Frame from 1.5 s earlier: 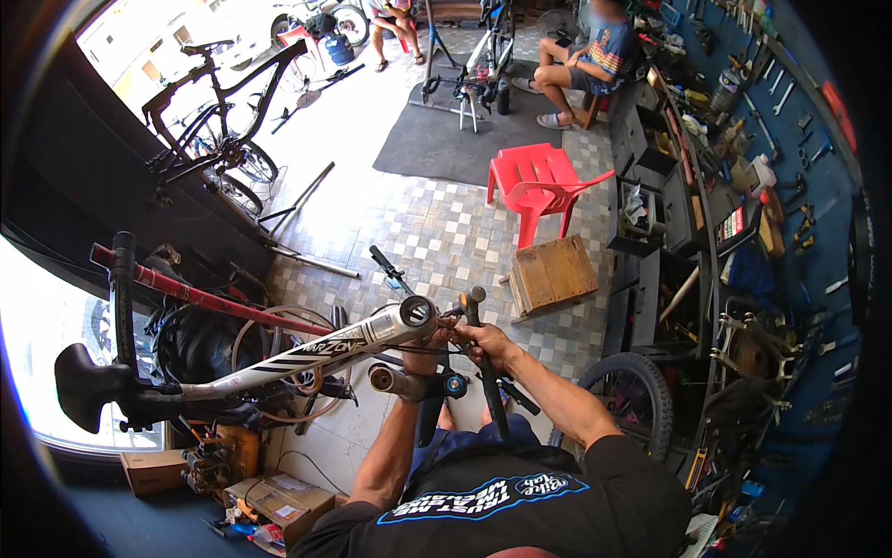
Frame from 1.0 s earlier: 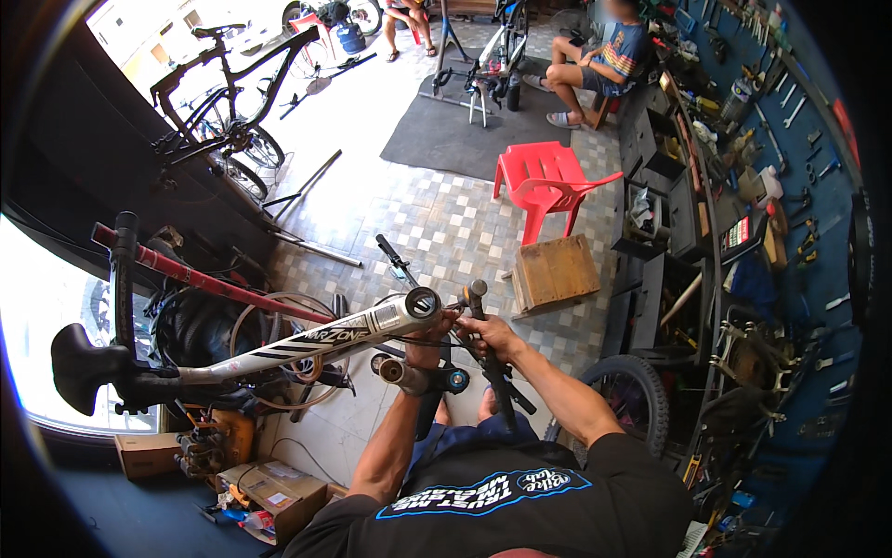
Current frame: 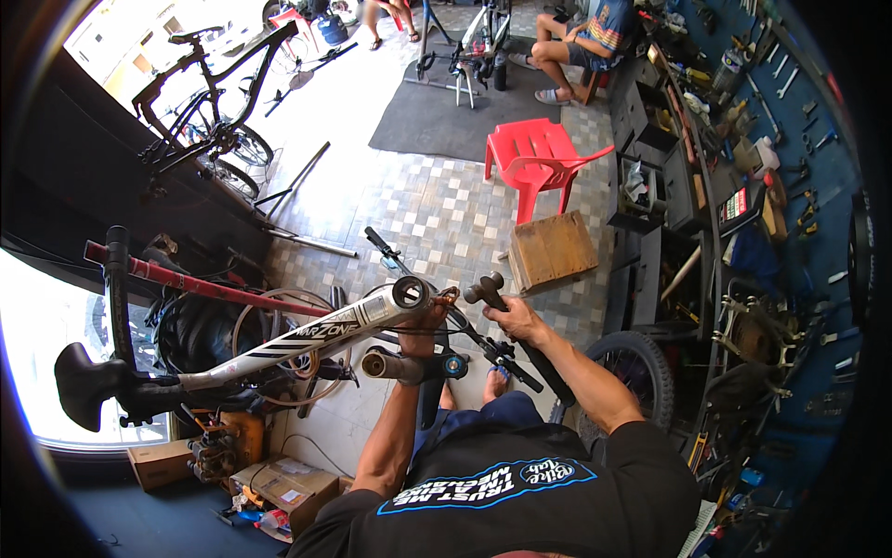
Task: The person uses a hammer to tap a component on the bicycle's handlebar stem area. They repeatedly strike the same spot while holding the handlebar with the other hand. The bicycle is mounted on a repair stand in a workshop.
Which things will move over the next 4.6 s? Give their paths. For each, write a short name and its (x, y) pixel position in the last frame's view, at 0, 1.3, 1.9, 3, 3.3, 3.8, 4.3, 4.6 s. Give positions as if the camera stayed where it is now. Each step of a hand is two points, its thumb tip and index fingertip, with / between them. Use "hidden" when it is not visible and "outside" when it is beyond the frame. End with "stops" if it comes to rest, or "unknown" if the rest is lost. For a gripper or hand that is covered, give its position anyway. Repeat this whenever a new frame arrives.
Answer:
ball-peen hammer with black handle: (519, 332) (486, 330) (487, 328) (500, 332) (532, 261) (543, 294) (522, 265) (550, 205)
left hand: (422, 313)/(430, 299) (438, 313)/(435, 302) stops
right hand: (485, 311)/(491, 316) (454, 310)/(453, 307) (455, 311)/(455, 306) (463, 303)/(468, 306) (494, 248)/(499, 250) (521, 290)/(529, 287) (486, 269)/(498, 254) (518, 158)/(528, 157)

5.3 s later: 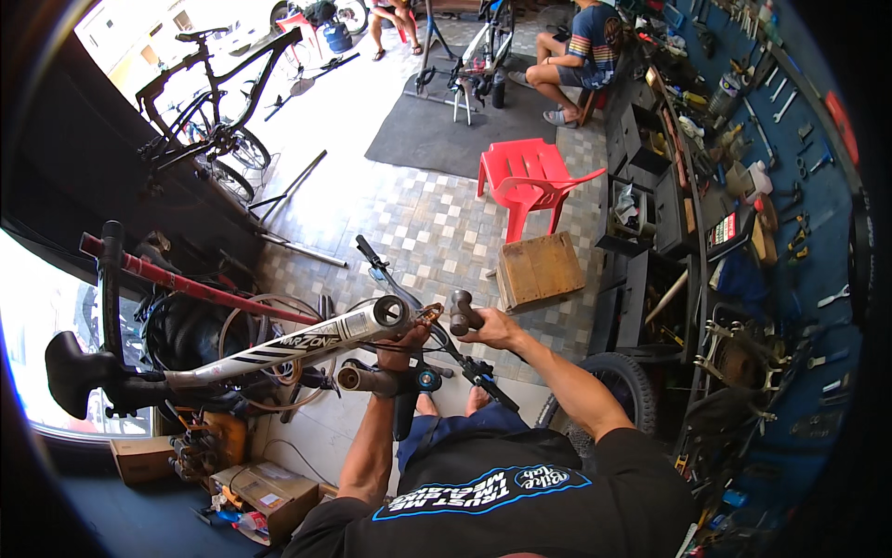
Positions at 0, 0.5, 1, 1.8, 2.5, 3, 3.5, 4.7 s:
ball-peen hammer with black handle: (488, 331) (478, 352) (475, 353) (476, 347) (475, 348) (475, 345) (501, 328) (510, 347)
right hand: (459, 338)/(460, 325) (442, 329)/(440, 327) (441, 325)/(439, 329) (438, 325)/(434, 323) (437, 326)/(435, 322) (439, 323)/(434, 320) (454, 316)/(457, 309) (476, 317)/(474, 322)

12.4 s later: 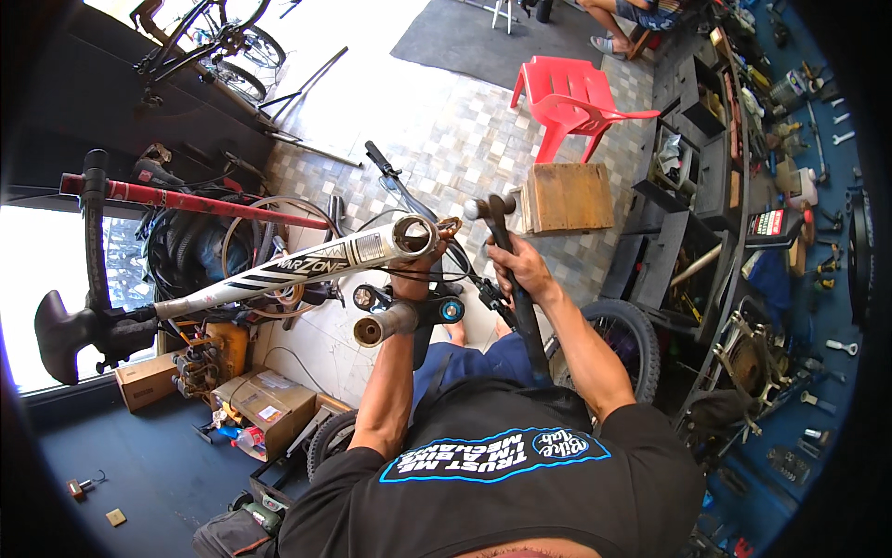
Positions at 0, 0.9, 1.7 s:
ball-peen hammer with black handle: (516, 286) (596, 367) (514, 404)
bicycle suspension fork: (413, 312) (386, 343) (400, 382)
left hand: (444, 244)/(442, 235) (419, 306)/(424, 305) (406, 351)/(409, 351)
right hand: (493, 251)/(491, 246) (596, 335)/(600, 330) (490, 400)/(501, 387)

